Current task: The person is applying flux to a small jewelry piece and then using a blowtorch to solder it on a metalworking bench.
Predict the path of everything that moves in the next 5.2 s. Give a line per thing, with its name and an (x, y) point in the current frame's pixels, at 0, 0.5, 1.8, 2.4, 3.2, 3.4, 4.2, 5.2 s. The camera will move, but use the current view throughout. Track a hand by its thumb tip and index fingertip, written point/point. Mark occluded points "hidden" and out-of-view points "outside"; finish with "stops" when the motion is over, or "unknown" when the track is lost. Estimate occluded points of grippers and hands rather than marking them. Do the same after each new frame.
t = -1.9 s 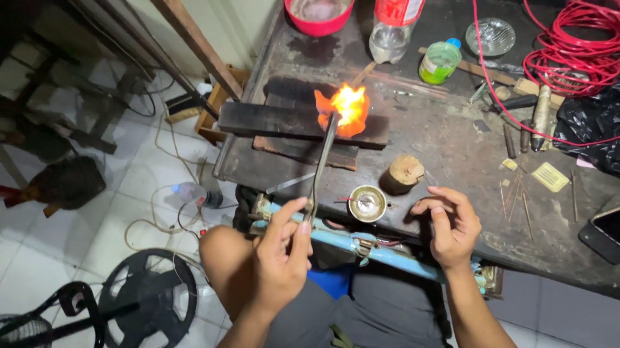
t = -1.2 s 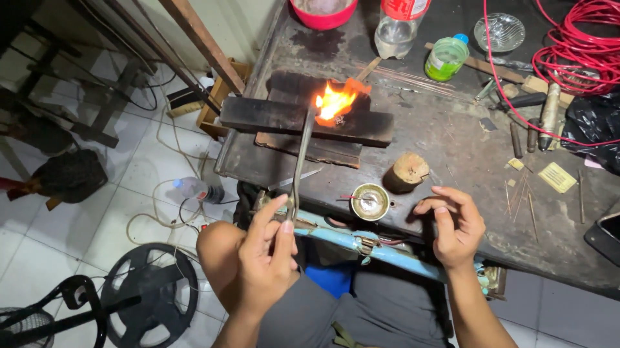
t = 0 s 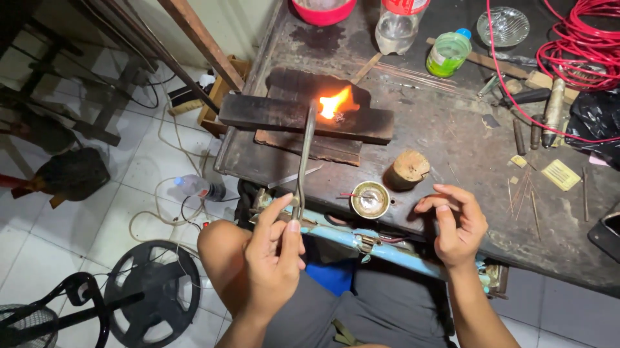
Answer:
metal blowtorch: (300, 189) (318, 185) (297, 178) (302, 196) (297, 193) (301, 200) (330, 205) (270, 173)
left hand: (294, 225)/(290, 197) (307, 219)/(307, 190) (290, 211)/(289, 184) (294, 230)/(291, 204) (289, 227)/(286, 200) (293, 235)/(291, 208) (316, 239)/(320, 215) (260, 198)/(256, 172)

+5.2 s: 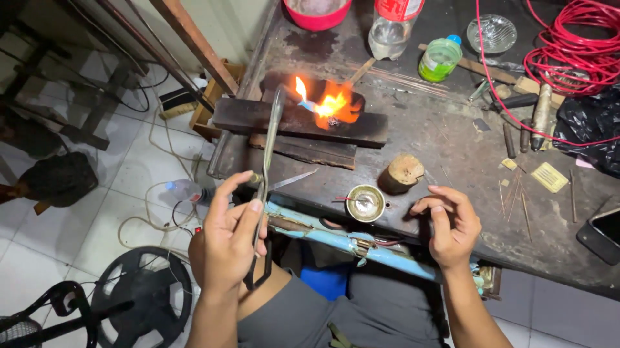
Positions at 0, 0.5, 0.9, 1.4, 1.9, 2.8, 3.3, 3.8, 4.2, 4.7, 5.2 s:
metal blowtorch: (264, 177) (282, 205) (298, 218) (354, 211) (295, 173) (270, 206) (314, 217) (349, 217) (312, 213) (305, 211) (343, 215)
left hand: (255, 202)/(251, 176) (276, 237)/(270, 212) (294, 253)/(289, 230) (333, 251)/(346, 232) (278, 205)/(280, 175) (263, 235)/(258, 213) (304, 248)/(304, 232) (328, 247)/(347, 235) (307, 243)/(303, 224) (301, 241)/(296, 223) (323, 242)/(339, 231)

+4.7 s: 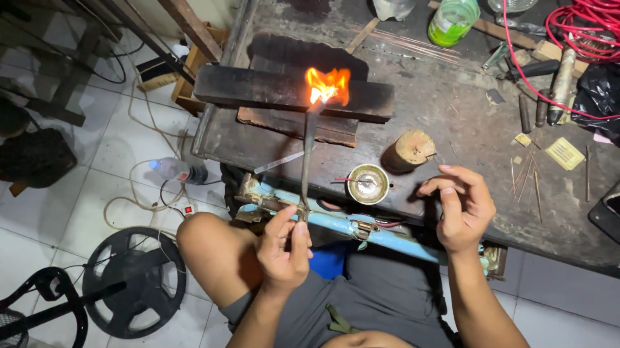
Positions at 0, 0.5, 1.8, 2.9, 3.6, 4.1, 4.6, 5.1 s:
metal blowtorch: (304, 194) (346, 198) (261, 178) (348, 178) (350, 194) (312, 191) (278, 182) (256, 162)
left hand: (301, 227)/(295, 207) (325, 228)/(343, 217) (255, 207)/(246, 179) (320, 215)/(347, 192) (323, 225)/(350, 209) (305, 222)/(302, 204) (272, 210)/(267, 189) (248, 188)/(246, 164)
right hand: (449, 184)/(444, 171) (449, 185)/(446, 171) (449, 185)/(445, 169) (460, 188)/(457, 173) (460, 188)/(457, 173) (453, 185)/(449, 170) (448, 182)/(444, 168) (449, 180)/(444, 167)

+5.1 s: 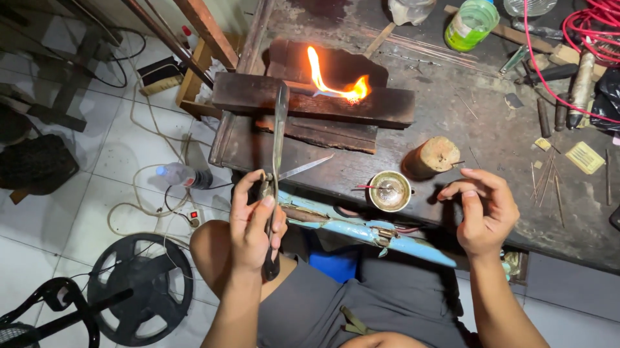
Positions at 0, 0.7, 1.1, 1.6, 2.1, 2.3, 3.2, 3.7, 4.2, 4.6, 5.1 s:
metal blowtorch: (275, 172) (369, 198) (369, 201) (316, 194) (307, 191) (303, 188) (310, 172) (132, 48) hidden hidden hidden
left hand: (268, 199)/(264, 174) (346, 226)/(370, 214) (345, 228)/(369, 216) (314, 224)/(307, 204) (301, 219)/(296, 199) (298, 218)/(292, 196) (305, 203)/(300, 179) (137, 64)/(134, 55) (211, 75)/(214, 71) (220, 98)/(218, 87) (314, 177)/(314, 164)
right hand: (471, 187)/(465, 173) (481, 192)/(477, 181) (482, 194)/(479, 181) (476, 191)/(473, 178) (470, 187)/(468, 174) (468, 185)/(466, 173) (473, 186)/(469, 173) (483, 191)/(477, 178) (480, 193)/(470, 183) (477, 190)/(469, 180) (481, 192)/(472, 185)

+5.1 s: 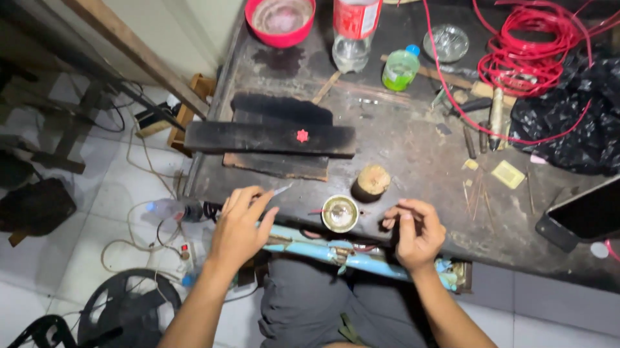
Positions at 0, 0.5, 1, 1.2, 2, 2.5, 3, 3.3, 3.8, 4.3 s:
small flower-shaped jewelry piece: (302, 136) (302, 136) (302, 136) (303, 136) (293, 48) (284, 24) (283, 26) (282, 23) outside hidden
metal tweezers: (272, 194) (276, 163) (284, 140) (284, 140) (276, 53) hidden hidden hidden hidden hidden
light blue tool drawer: (340, 256) (340, 256) (340, 256) (340, 256) (340, 256) (340, 256) (340, 256) (340, 256) (342, 258) (335, 300)
left hand: (270, 203)/(269, 192) (264, 173)/(265, 165) (272, 142)/(273, 143) (271, 142)/(274, 141) (261, 53)/(265, 63) (264, 29)/(263, 21) (269, 32)/(266, 29) (263, 31)/(266, 32) outside outside
right hand: (407, 209)/(400, 203) (408, 206)/(402, 200) (407, 206)/(403, 199) (406, 206)/(403, 199) (409, 209)/(406, 200) (409, 204)/(405, 196) (407, 203)/(403, 195) (400, 225)/(393, 218) (359, 272)/(357, 253) (352, 313)/(354, 295)

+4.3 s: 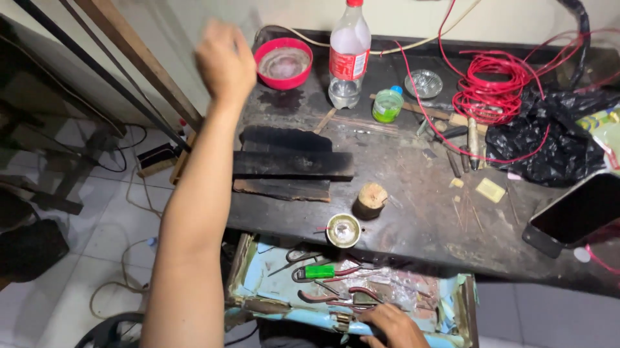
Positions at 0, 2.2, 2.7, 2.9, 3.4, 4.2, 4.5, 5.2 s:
small flower-shaped jewelry piece: hidden hidden (350, 182) (371, 204) (379, 190) (388, 173) (371, 175) (391, 209)
left hand: (241, 44)/(244, 46) (272, 211)/(269, 205) (275, 206)/(271, 201) (271, 209)/(268, 201) (258, 215)/(251, 212) (302, 223)/(300, 213) (360, 183)/(359, 167) (388, 206)/(387, 202)
right hand: (358, 332)/(359, 314) (425, 198)/(418, 178) (350, 185)/(357, 171) (374, 209)/(382, 193) (445, 325)/(456, 306) (388, 177)/(393, 169) (372, 178)/(381, 164) (390, 212)/(411, 205)

